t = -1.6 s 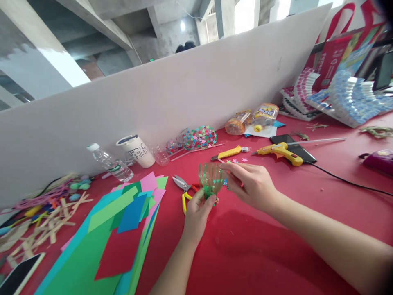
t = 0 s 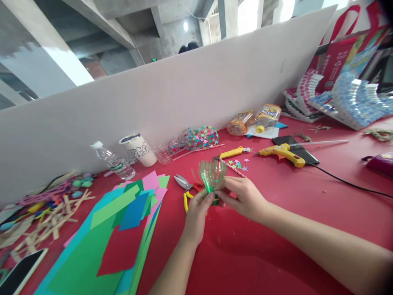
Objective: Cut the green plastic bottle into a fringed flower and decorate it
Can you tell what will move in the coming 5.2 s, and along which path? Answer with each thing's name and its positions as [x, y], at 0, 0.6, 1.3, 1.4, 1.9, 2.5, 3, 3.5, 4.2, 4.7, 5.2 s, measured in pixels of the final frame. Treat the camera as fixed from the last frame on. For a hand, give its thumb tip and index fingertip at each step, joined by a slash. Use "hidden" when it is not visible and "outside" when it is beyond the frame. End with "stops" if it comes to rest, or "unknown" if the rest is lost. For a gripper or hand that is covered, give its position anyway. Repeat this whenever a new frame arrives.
left hand: [215, 192]/[219, 189] [218, 192]/[218, 183] [218, 192]/[220, 190] [218, 192]/[220, 190] [217, 191]/[219, 187] [214, 192]/[218, 184] [212, 191]/[216, 185] [214, 192]/[212, 183] [214, 194]/[211, 183] [216, 194]/[221, 187] [213, 191]/[218, 188]
right hand: [219, 192]/[218, 197] [219, 195]/[219, 199] [231, 173]/[223, 166] [231, 175]/[223, 168] [221, 186]/[222, 189] [220, 192]/[219, 196] [218, 194]/[218, 199] [220, 194]/[220, 195] [222, 195]/[220, 199] [232, 174]/[224, 166] [230, 176]/[223, 169]

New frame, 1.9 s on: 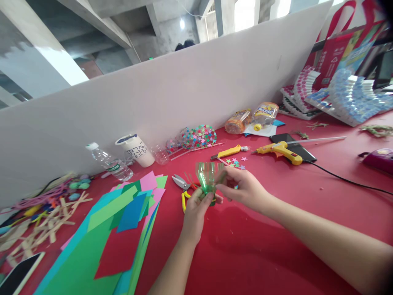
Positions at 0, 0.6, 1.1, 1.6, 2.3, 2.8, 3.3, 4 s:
left hand: [214, 191]/[217, 187] [212, 192]/[215, 183] [209, 191]/[213, 184] [211, 192]/[209, 183] [212, 194]/[209, 183] [214, 194]/[218, 187] stops
right hand: [218, 186]/[219, 189] [217, 192]/[216, 196] [215, 194]/[216, 199] [217, 194]/[217, 195] [219, 195]/[217, 199] [229, 174]/[221, 165] [227, 175]/[220, 169] [218, 186]/[218, 190]

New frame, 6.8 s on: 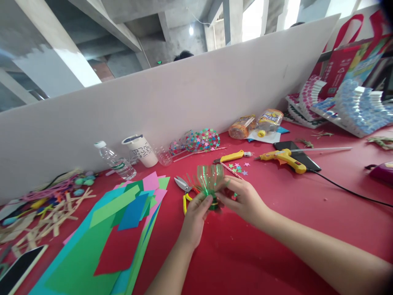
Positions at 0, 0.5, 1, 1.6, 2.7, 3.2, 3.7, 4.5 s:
left hand: [212, 195]/[218, 197] [212, 194]/[216, 197] [211, 196]/[213, 188] [213, 196]/[217, 194] [213, 195]/[216, 191] [212, 194]/[216, 195] [215, 196]/[214, 187] [212, 194]/[215, 191]
right hand: [219, 193]/[219, 197] [218, 197]/[219, 203] [218, 196]/[220, 199] [230, 178]/[224, 172] [219, 192]/[218, 195] [218, 194]/[219, 200] [218, 194]/[218, 198] [229, 177]/[222, 168]

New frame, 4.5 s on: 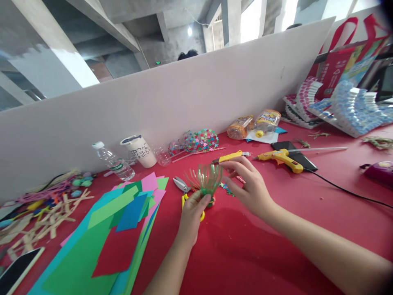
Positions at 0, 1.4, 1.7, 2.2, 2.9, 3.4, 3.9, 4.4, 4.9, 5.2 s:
left hand: [210, 194]/[213, 192] [212, 195]/[215, 191] [211, 195]/[215, 190] [211, 194]/[214, 190] [208, 194]/[214, 192] [211, 196]/[216, 194] [212, 197]/[218, 194] [215, 201]/[218, 197] [214, 198]/[219, 200] [212, 197]/[218, 197]
right hand: [227, 177]/[220, 168] [217, 196]/[215, 199] [216, 197]/[213, 200] [215, 195]/[214, 198] [231, 180]/[222, 175] [225, 179]/[218, 169] [226, 179]/[219, 169] [231, 170]/[221, 173] [230, 173]/[221, 174] [228, 174]/[219, 172]

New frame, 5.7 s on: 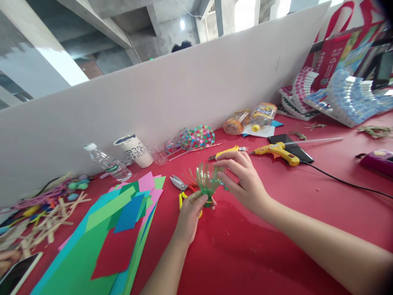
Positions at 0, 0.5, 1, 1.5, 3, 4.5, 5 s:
green fringed plastic bottle top: [207, 184] [208, 184] [208, 185] [202, 182] [204, 181] [202, 192] [197, 192]
left hand: [208, 194]/[214, 194] [209, 195]/[214, 195] [209, 196]/[215, 195] [207, 194]/[209, 192] [206, 192]/[208, 191] [208, 197]/[202, 187] [202, 195]/[196, 184]
right hand: [220, 171]/[214, 169] [226, 166]/[214, 165] [225, 167]/[217, 169] [217, 185]/[213, 187] [211, 197]/[209, 200] [214, 194]/[211, 196] [199, 191]/[196, 182]

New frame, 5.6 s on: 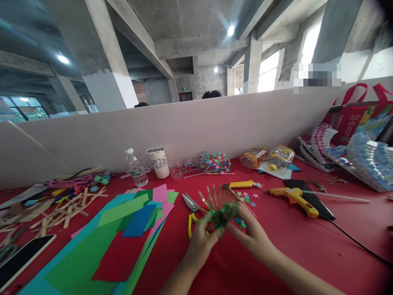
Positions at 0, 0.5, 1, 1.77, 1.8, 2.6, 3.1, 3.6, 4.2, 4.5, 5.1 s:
green fringed plastic bottle top: [220, 212] [215, 204] [210, 203] [205, 200] [205, 200] [201, 199] [202, 199] [201, 200] [201, 199] [205, 200] [211, 203]
left hand: [225, 225]/[226, 213] [219, 218]/[221, 217] [212, 216]/[215, 216] [210, 212]/[211, 213] [210, 211]/[212, 212] [208, 210]/[210, 210] [208, 209]/[211, 209] [208, 209]/[209, 205] [208, 209]/[210, 208] [211, 211]/[214, 212] [214, 214]/[221, 210]
right hand: [230, 223]/[225, 216] [238, 203]/[234, 195] [223, 182]/[214, 186] [216, 198]/[214, 201] [215, 200]/[214, 202] [210, 209]/[209, 213] [210, 211]/[210, 217] [210, 207]/[210, 211] [217, 202]/[213, 204] [227, 185]/[216, 182] [225, 186]/[214, 185]

